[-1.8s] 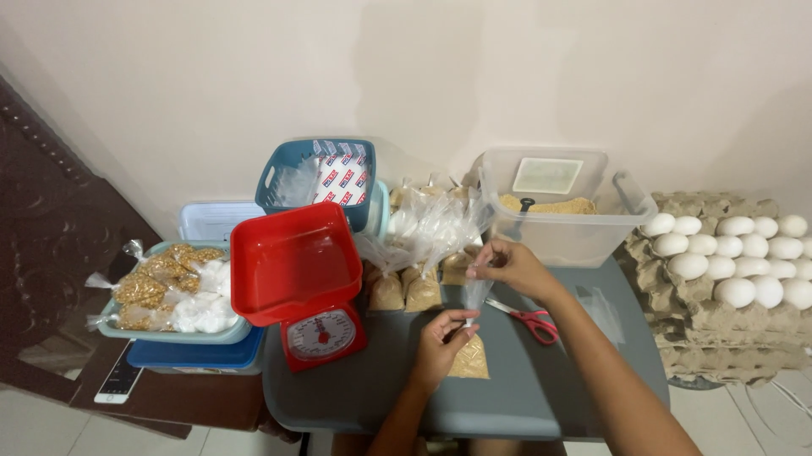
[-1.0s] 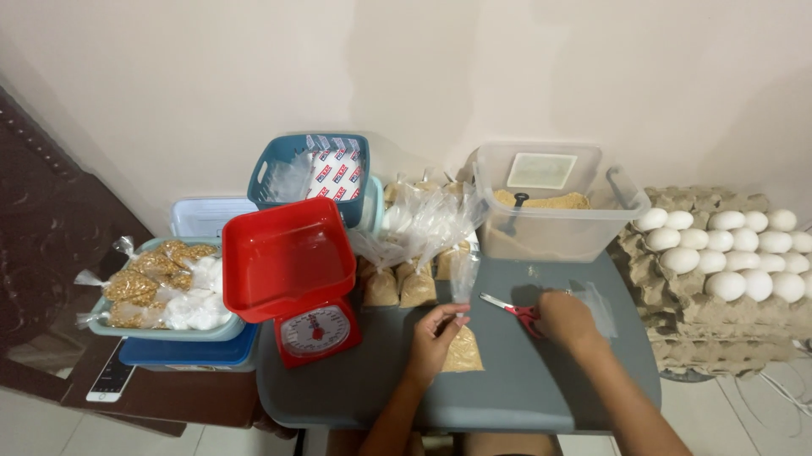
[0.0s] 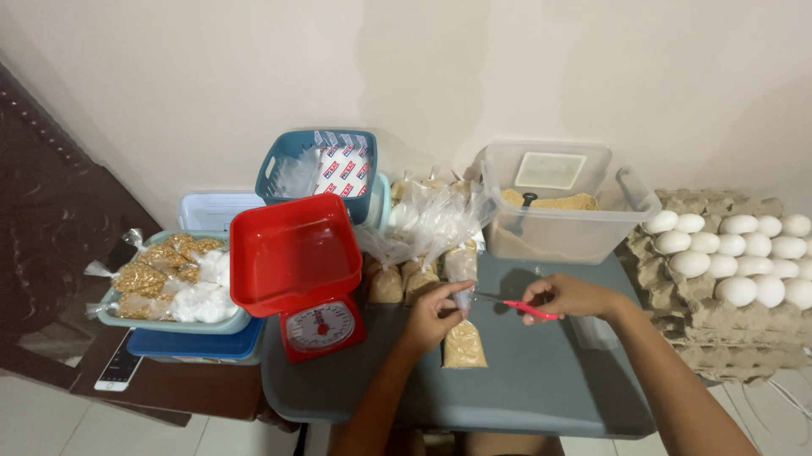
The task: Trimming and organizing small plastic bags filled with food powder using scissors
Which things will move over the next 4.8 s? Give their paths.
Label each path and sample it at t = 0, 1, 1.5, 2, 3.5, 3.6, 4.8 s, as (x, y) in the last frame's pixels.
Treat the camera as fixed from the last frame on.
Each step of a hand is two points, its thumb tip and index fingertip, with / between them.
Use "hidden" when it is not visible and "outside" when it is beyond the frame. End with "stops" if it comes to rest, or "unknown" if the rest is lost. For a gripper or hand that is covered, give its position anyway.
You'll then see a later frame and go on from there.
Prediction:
red-handled scissors: (520, 307) (505, 300) (506, 300) (506, 300) (514, 317) stops
clear plastic offcut: hidden hidden hidden hidden (546, 271) (569, 277) (590, 309)
left hand: (467, 310)/(473, 274) (473, 319)/(479, 280) (474, 319)/(480, 280) (475, 319)/(479, 277) (473, 316)/(466, 297) (469, 314)/(468, 301) (464, 315)/(472, 304)
right hand: (519, 322)/(522, 316) (504, 314)/(504, 307) (509, 313)/(507, 307) (512, 310)/(508, 308) (553, 264)/(557, 250) (573, 272)/(578, 255) (471, 338)/(470, 308)

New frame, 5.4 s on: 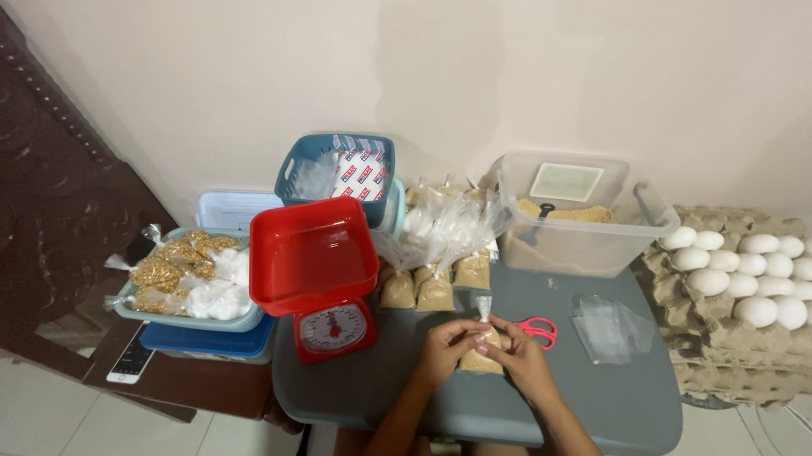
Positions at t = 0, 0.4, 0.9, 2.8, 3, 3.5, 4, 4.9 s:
small bag of tan powder: (482, 351) (483, 348) (498, 262) (418, 196) (414, 189) stops
small bag of tan powder: (435, 294) (435, 294) (435, 294) (435, 294) (435, 294) (435, 294) (428, 294) (484, 343)
left hand: (482, 337)/(488, 328) (480, 333)/(484, 320) (470, 320)/(472, 306) (469, 320)/(476, 321) (466, 318)/(475, 319) (444, 311)/(449, 325) (423, 308)/(420, 307) (497, 344)/(488, 341)
right hand: (480, 346)/(485, 315) (479, 345)/(483, 315) (496, 243)/(506, 231) (406, 184)/(404, 185) (402, 160)/(403, 175) (439, 259)/(446, 258) (432, 305)/(441, 293) (503, 337)/(501, 326)

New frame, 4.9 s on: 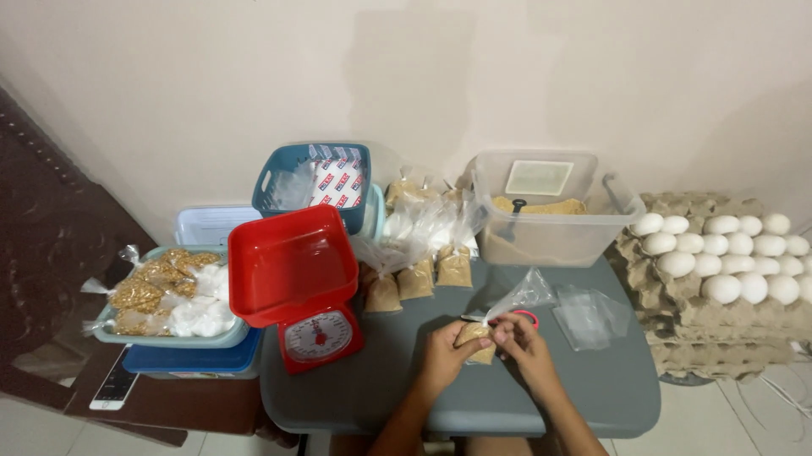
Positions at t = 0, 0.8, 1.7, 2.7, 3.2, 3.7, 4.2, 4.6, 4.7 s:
red-handled scissors: (518, 319) (518, 319) (518, 319) (544, 314) (520, 315) stops
left hand: (489, 342)/(480, 339) (492, 343)/(489, 341) (478, 337)/(485, 313) (484, 330)/(485, 296) (482, 337)/(486, 296) (485, 334)/(490, 293) stops
right hand: (495, 334)/(492, 323) (478, 274)/(485, 287) (531, 315)/(526, 307) (549, 336)/(553, 325) (519, 333)/(525, 323) (517, 330)/(519, 321) (521, 326)/(523, 322) stops

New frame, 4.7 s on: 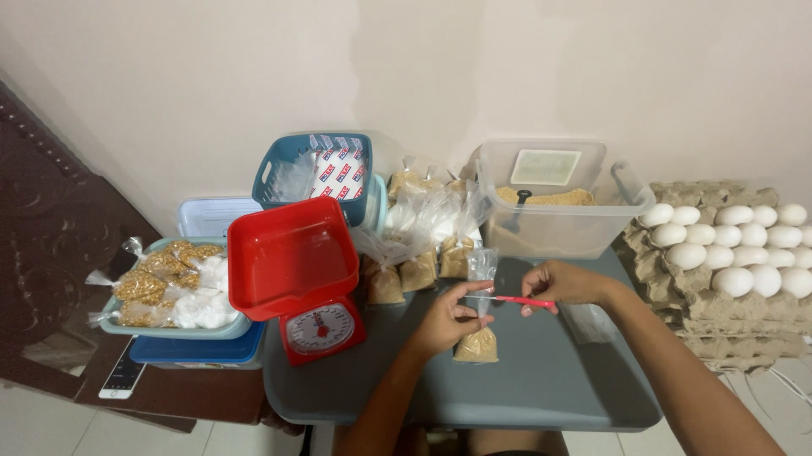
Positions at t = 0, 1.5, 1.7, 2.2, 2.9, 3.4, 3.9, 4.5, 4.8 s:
small bag of tan powder: (477, 343) (477, 342) (474, 341) (476, 340) (472, 326) stops
clear plastic offcut: hidden (523, 255) (579, 272) (572, 289) (586, 298) stops
left hand: (485, 324)/(490, 282) (483, 326)/(484, 284) (481, 323)/(480, 287) (478, 312)/(463, 292) (473, 314)/(468, 297) (472, 309)/(467, 295) (468, 302)/(469, 307) (466, 300)/(465, 320) (464, 303)/(462, 322)
right hand: (524, 316)/(524, 311) (534, 246)/(538, 227) (584, 261)/(587, 246) (567, 273)/(575, 257) (471, 324)/(470, 317) (472, 322)/(474, 309) (482, 311)/(482, 308) stops

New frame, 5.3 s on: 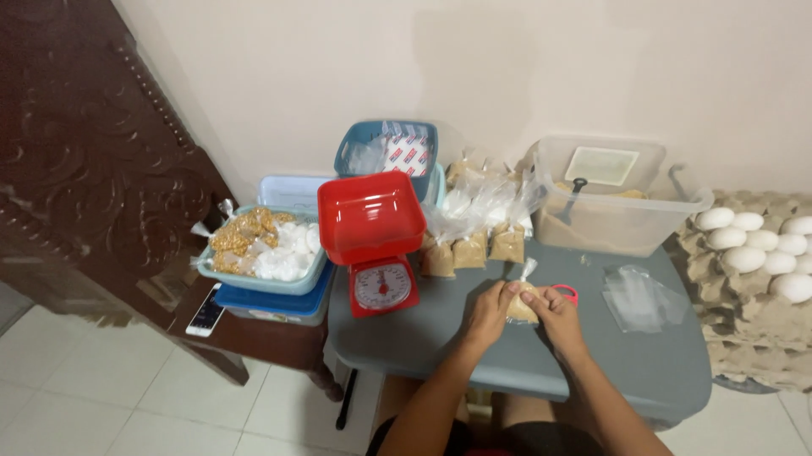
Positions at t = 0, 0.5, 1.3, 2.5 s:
small bag of tan powder: (521, 303) (520, 307) (521, 301) (487, 164)
left hand: (515, 281)/(512, 302) (509, 279)/(511, 300) (508, 281)/(512, 292) (495, 281)/(515, 291)
right hand: (525, 294)/(525, 294) (527, 293)/(523, 297) (520, 302)/(524, 301) (492, 152)/(498, 152)

